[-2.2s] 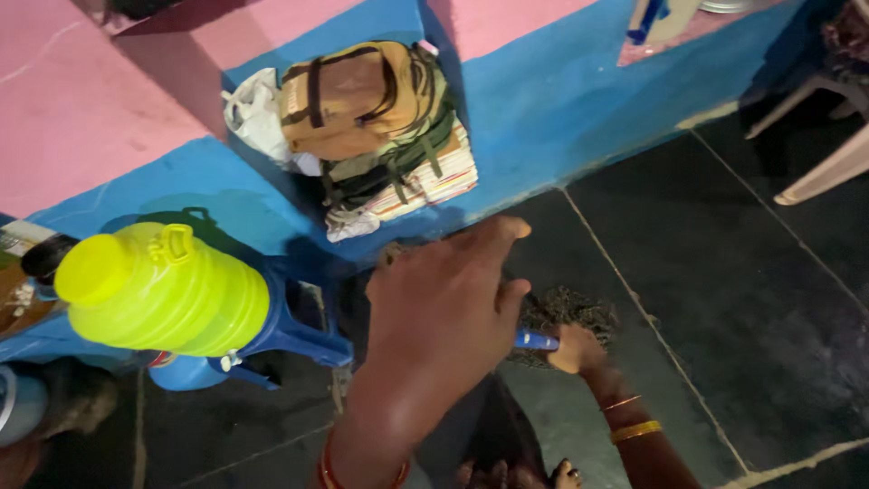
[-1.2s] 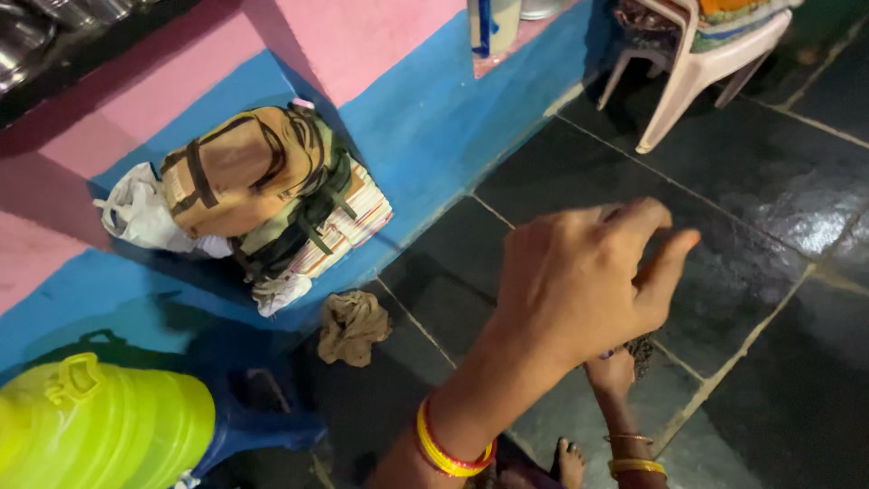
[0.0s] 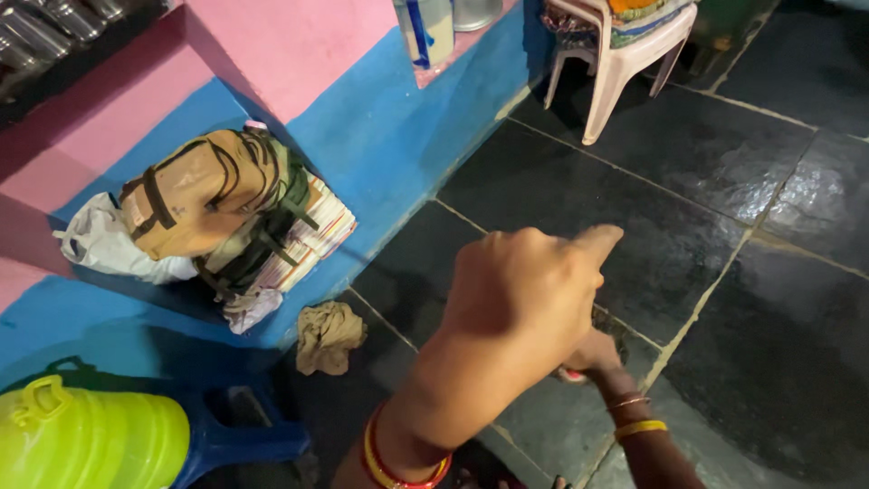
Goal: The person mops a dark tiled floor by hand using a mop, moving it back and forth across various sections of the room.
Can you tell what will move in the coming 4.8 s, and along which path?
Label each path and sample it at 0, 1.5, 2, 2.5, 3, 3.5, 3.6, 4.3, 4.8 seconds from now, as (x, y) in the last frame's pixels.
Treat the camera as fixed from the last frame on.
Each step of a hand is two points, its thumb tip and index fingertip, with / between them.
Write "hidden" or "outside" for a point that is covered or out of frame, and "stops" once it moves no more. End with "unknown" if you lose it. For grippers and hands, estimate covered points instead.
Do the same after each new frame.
blue-handled string mop: (611, 340) (677, 344) (668, 363) (595, 379) (528, 395) (464, 319) (450, 317) (389, 331) (450, 419)
left hand: (604, 327)/(604, 249) outside outside (729, 475)/(712, 461) (613, 301)/(594, 296) (521, 423)/(538, 425) (511, 426)/(529, 428) (412, 264)/(410, 272) (398, 276)/(402, 247)
right hand: (550, 338)/(556, 328) (626, 364)/(631, 363) (617, 383)/(622, 384) (552, 361)/(558, 365) (549, 351)/(556, 352) (501, 364)/(510, 358) (481, 367)/(489, 359) (431, 387)/(434, 372) (450, 387)/(446, 369)

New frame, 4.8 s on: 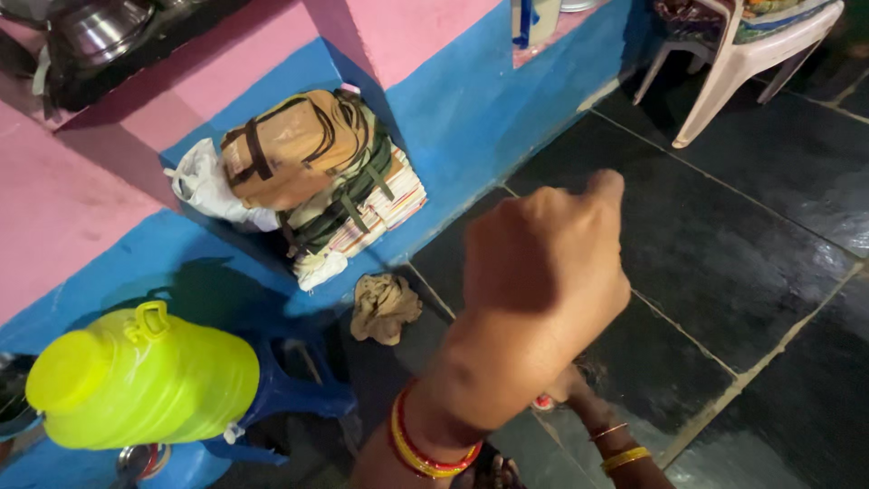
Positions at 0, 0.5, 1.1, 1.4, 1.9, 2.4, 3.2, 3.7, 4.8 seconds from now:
blue-handled string mop: (546, 401) (622, 419) (661, 441) (683, 453) (722, 474) (731, 471) (711, 486) outside hidden
left hand: (585, 241)/(592, 213) (676, 292)/(687, 258) outside/(858, 326) outside outside outside (849, 470)/(851, 420) outside outside
right hand: (522, 373)/(518, 354) (589, 385)/(582, 363) (652, 406)/(656, 390) (657, 406)/(666, 396) (633, 415)/(644, 412) (630, 421)/(637, 422) (675, 473)/(681, 474) outside outside

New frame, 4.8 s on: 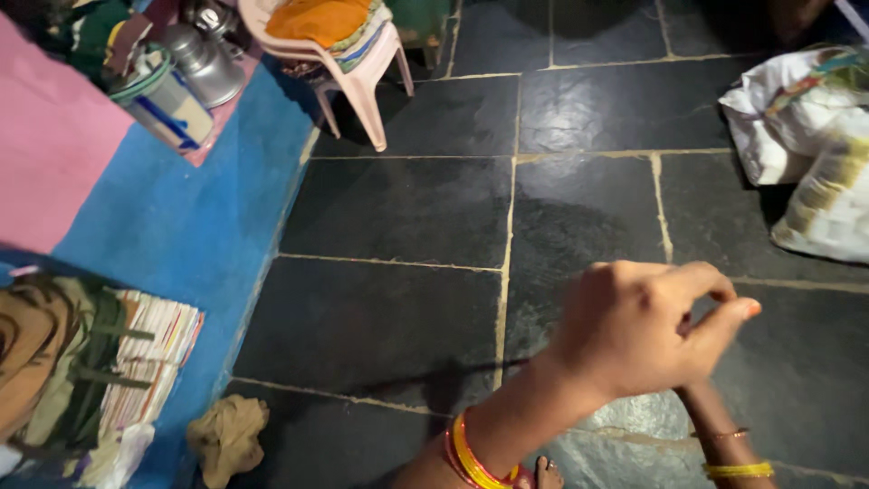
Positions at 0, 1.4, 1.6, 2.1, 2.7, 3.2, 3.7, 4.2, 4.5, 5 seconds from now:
blue-handled string mop: hidden (649, 305) (658, 301) (657, 267) (638, 283) (610, 266) (578, 275) (582, 251) (566, 239) (556, 222)
left hand: (751, 302)/(719, 310) outside outside outside outside (806, 180)/(713, 246) (705, 349)/(705, 353) (758, 203)/(745, 206) (787, 168)/(729, 184) (778, 81)/(746, 100)
right hand: (729, 303)/(699, 292) (687, 315)/(687, 307) (688, 305)/(693, 292) (676, 296)/(692, 278) (652, 322)/(670, 310) (635, 309)/(657, 298) (598, 297)/(619, 284) (587, 278)/(607, 264) (582, 284)/(601, 269) (579, 293)/(595, 276)

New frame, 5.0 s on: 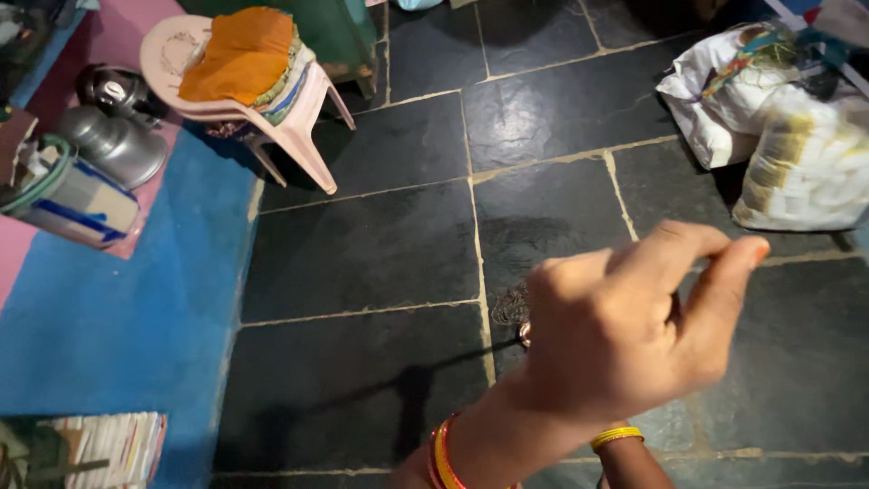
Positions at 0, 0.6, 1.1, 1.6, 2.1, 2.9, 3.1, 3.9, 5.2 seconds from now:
blue-handled string mop: (516, 319) (604, 288) (681, 261) (695, 264) (727, 291) (821, 133) (824, 126) outside (781, 52)
left hand: (754, 249)/(718, 268) (782, 199)/(765, 200) outside outside outside outside outside outside (780, 69)/(777, 77)
right hand: (555, 364)/(568, 339) (584, 325)/(593, 301) (673, 295)/(682, 268) (710, 272)/(721, 244) (703, 192)/(718, 164) (709, 182)/(731, 158) (709, 184)/(732, 160) outside outside

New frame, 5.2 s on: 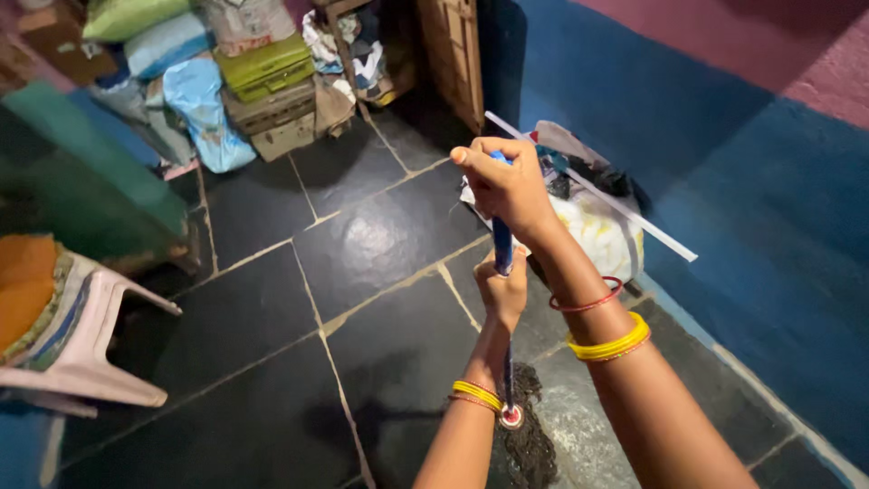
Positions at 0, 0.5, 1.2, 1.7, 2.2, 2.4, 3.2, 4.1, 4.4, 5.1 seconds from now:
blue-handled string mop: (504, 251) (492, 265) (649, 211) (656, 180) (647, 180) (649, 179) (688, 176) (584, 276) (568, 281) (640, 245)
left hand: (518, 244)/(520, 248) (514, 285)/(511, 290) (655, 239)/(641, 239) (659, 218)/(646, 208) (657, 218)/(649, 201) (658, 222)/(652, 207) (666, 232)/(664, 212) (790, 95)/(761, 139) (756, 112)/(735, 162) (747, 157)/(676, 173)
right hand: (457, 145)/(482, 178) (447, 199)/(477, 209) (639, 135)/(669, 157) (625, 170)/(652, 192) (621, 167)/(639, 189) (625, 166)/(637, 186) (661, 158)/(674, 185) (670, 176)/(671, 174) (625, 216)/(641, 210) (593, 275)/(612, 286)

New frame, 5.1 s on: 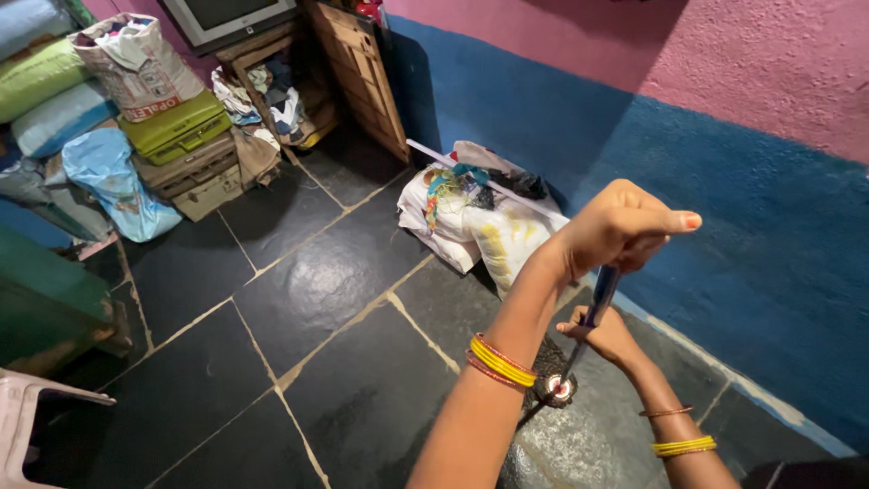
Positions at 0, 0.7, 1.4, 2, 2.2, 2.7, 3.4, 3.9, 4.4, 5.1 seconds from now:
blue-handled string mop: (600, 299) (526, 307) (562, 356) (592, 281) (578, 317) (595, 279) (600, 289) (571, 324) (611, 274) (553, 280)
left hand: (692, 219)/(621, 241) (679, 273)/(620, 285) (675, 234)/(624, 255) (678, 157)/(636, 199) (701, 205)/(640, 228) (667, 151)/(632, 196) (708, 157)/(658, 197) (710, 186)/(663, 217) (721, 149)/(681, 188) (715, 192)/(678, 224)
right hand: (559, 324)/(581, 331) (581, 283)/(599, 259) (578, 279)/(597, 286) (569, 302)/(580, 308) (571, 302)/(580, 304) (567, 306)/(582, 318) (561, 319)/(575, 327) (577, 302)/(594, 287) (590, 303)/(602, 303) (606, 264)/(619, 247)

